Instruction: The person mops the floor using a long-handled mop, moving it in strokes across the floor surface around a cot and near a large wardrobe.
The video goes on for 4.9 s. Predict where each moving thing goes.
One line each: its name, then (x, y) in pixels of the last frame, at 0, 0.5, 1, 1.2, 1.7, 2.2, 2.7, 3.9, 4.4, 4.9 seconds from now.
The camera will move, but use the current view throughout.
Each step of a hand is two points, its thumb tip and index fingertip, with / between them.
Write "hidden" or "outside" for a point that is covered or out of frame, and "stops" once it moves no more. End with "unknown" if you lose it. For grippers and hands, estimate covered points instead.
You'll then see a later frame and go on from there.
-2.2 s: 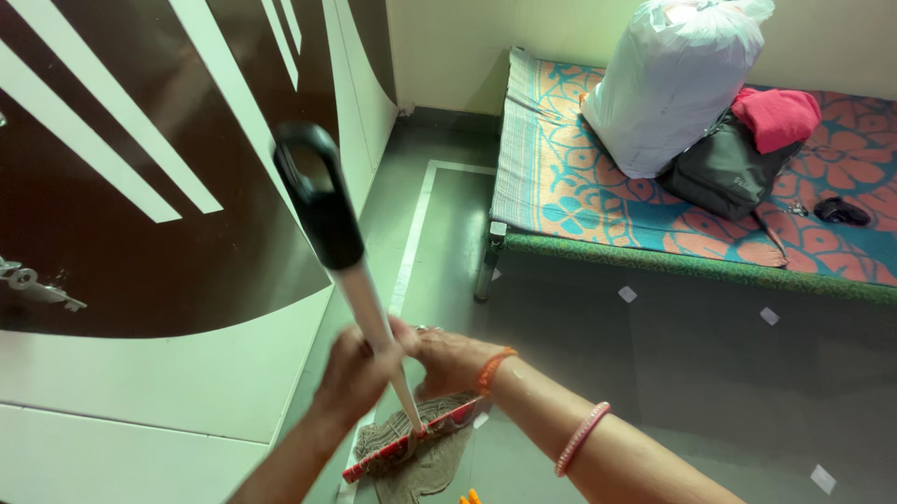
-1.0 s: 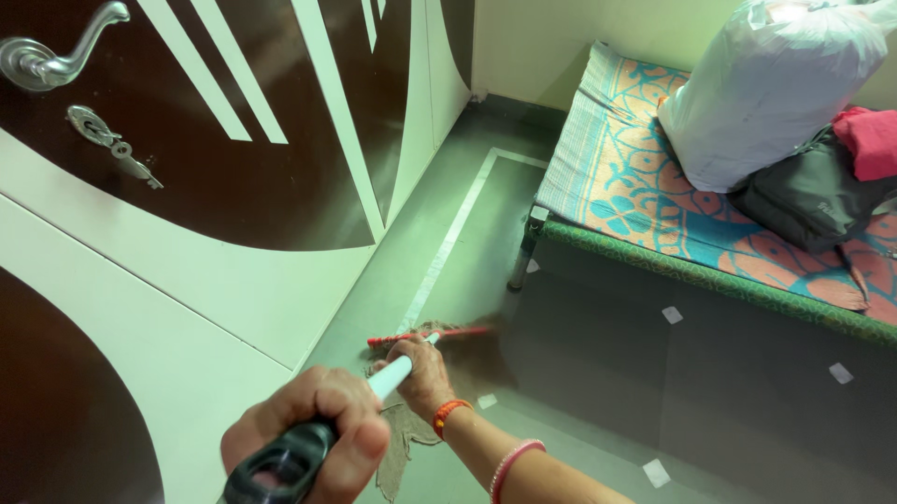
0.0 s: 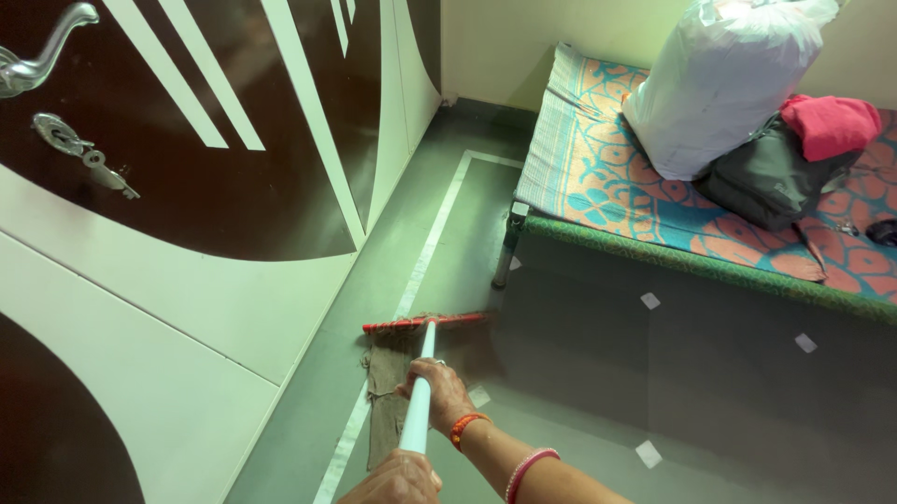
long-handled mop with red head and cloth: (419, 406) (408, 353) (381, 425) (352, 479) (364, 461) (375, 382) (360, 431) (417, 352) (413, 305) (495, 318)
left hand: (432, 495)/(418, 497) (417, 411)/(397, 427) (351, 481)/outside outside outside (381, 452)/(363, 475) (358, 502)/outside (475, 324)/(447, 353) (433, 241)/(412, 284) (567, 275)/(553, 310)
right hand: (398, 390)/(413, 385) (392, 346)/(406, 341) (370, 406)/(384, 400) (342, 459)/(359, 451) (350, 438)/(362, 433) (361, 368)/(372, 364) (349, 413)/(359, 409) (405, 312)/(398, 314) (400, 326)/(413, 325) (461, 341)/(466, 338)

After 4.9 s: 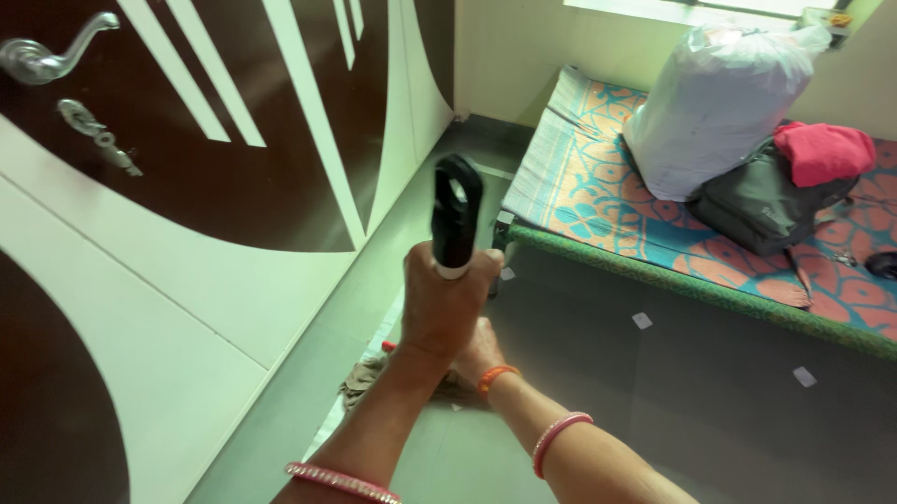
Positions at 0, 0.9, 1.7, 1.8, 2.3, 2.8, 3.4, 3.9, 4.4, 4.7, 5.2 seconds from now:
long-handled mop with red head and cloth: (448, 301) (497, 269) (475, 387) (497, 389) (565, 322) (587, 303) (557, 344) (464, 405) (434, 406) (384, 447) outside
left hand: (493, 253)/(480, 284) (538, 215)/(521, 240) (510, 336)/(489, 370) (537, 339)/(520, 370) (636, 293)/(615, 315) (656, 265)/(631, 289) (617, 298)/(595, 323) (483, 388)/(462, 426) (447, 423)/(434, 451) (374, 451)/(364, 497) outside
right hand: (428, 328)/(435, 327) (489, 295)/(493, 302) (468, 396)/(467, 391) (486, 396)/(483, 389) (547, 336)/(550, 342) (570, 309)/(570, 313) (535, 363)/(534, 346) (462, 406)/(454, 395) (436, 395)/(428, 388) (390, 435)/(377, 426) outside

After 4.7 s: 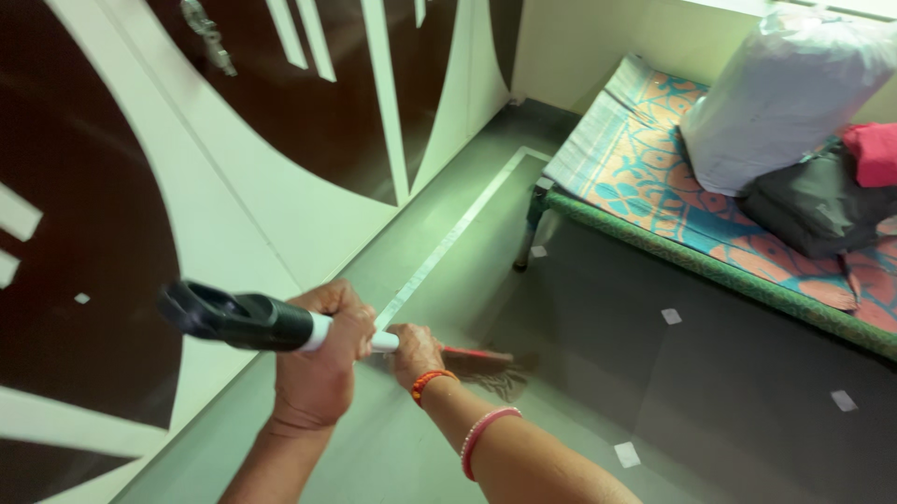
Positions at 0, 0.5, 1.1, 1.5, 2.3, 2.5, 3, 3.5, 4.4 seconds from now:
long-handled mop with red head and cloth: (381, 342) (196, 447) (171, 442) (180, 410) outside outside outside outside outside
left hand: (367, 307)/(353, 341) (94, 424)/(60, 488) (52, 457)/(40, 503) (56, 397)/(38, 453) outside outside outside outside outside
right hand: (391, 351)/(381, 343) (259, 445)/(248, 434) (227, 425)/(222, 422) (233, 412)/(238, 400) outside outside outside outside outside

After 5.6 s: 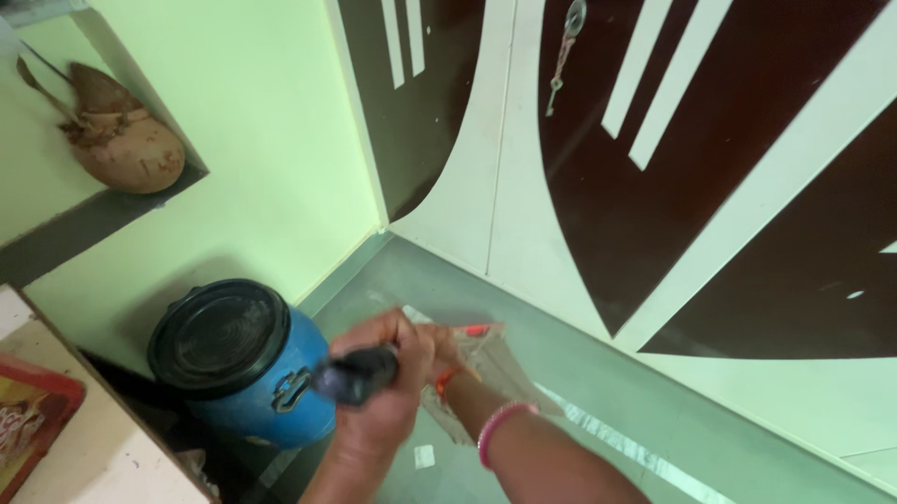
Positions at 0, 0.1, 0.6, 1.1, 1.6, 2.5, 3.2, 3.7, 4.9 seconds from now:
long-handled mop with red head and cloth: (406, 361) (411, 341) (404, 275) (383, 301) (396, 294) (355, 251) (344, 310) (411, 317) (473, 307)
left hand: (423, 329)/(413, 357) (428, 312)/(418, 338) (419, 209)/(411, 216) (395, 233)/(388, 254) (413, 249)/(402, 264) (352, 214)/(337, 231) (342, 265)/(328, 294) (431, 258)/(419, 282) (522, 198)/(511, 224)
right hand: (403, 332)/(396, 323) (403, 317)/(396, 305) (385, 301)/(395, 274) (365, 318)/(385, 314) (392, 270)/(382, 271) (340, 261)/(348, 243) (330, 331)/(340, 319) (396, 334)/(411, 335) (444, 337)/(449, 325)

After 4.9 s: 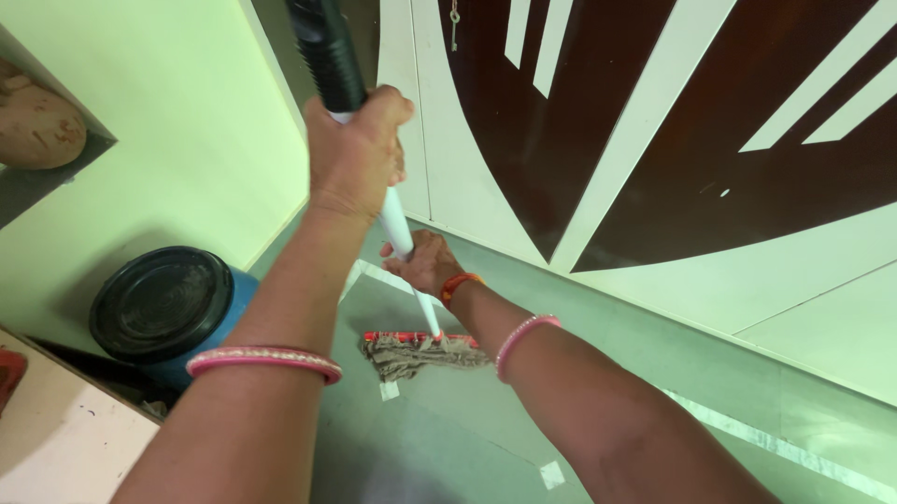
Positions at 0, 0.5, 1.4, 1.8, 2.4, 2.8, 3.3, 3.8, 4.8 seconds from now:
long-handled mop with red head and cloth: (395, 224) (462, 214) (444, 318) (524, 357) (656, 339) (644, 315) (639, 387) outside (883, 443)
left hand: (403, 99)/(397, 125) (486, 115)/(471, 139) (474, 266)/(445, 303) (626, 318)/(588, 355) (803, 317)/(779, 346) (788, 275)/(757, 306) (785, 394)/(761, 434) outside outside
right hand: (383, 265)/(389, 255) (439, 233)/(462, 223) (428, 343)/(439, 337) (494, 360)/(501, 353) (598, 334)/(608, 332) (595, 315)/(607, 310) (585, 370)/(590, 366) (631, 464)/(633, 465) (780, 410)/(789, 402)

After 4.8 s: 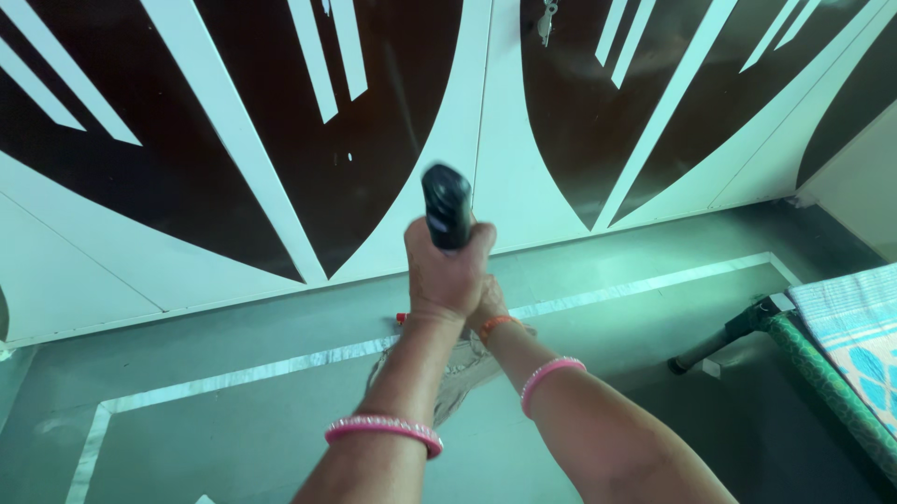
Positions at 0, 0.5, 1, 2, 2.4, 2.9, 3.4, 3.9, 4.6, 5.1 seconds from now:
long-handled mop with red head and cloth: (455, 280) (440, 296) (492, 391) (640, 384) (657, 336) (657, 378) (709, 500) (795, 485) (789, 424) (780, 478)
left hand: (485, 231)/(479, 251) (460, 244)/(433, 276) (550, 368)/(511, 413) (758, 368)/(714, 400) (783, 305)/(745, 335) (791, 358)/(756, 392) outside outside outside/(890, 449) outside
right hand: (443, 293)/(451, 282) (436, 309)/(446, 305) (477, 395)/(478, 386) (591, 383)/(596, 371) (613, 342)/(611, 332) (600, 380)/(603, 370) (646, 480)/(643, 464) (713, 464)/(715, 451) (725, 391)/(731, 386) (716, 443)/(718, 443)

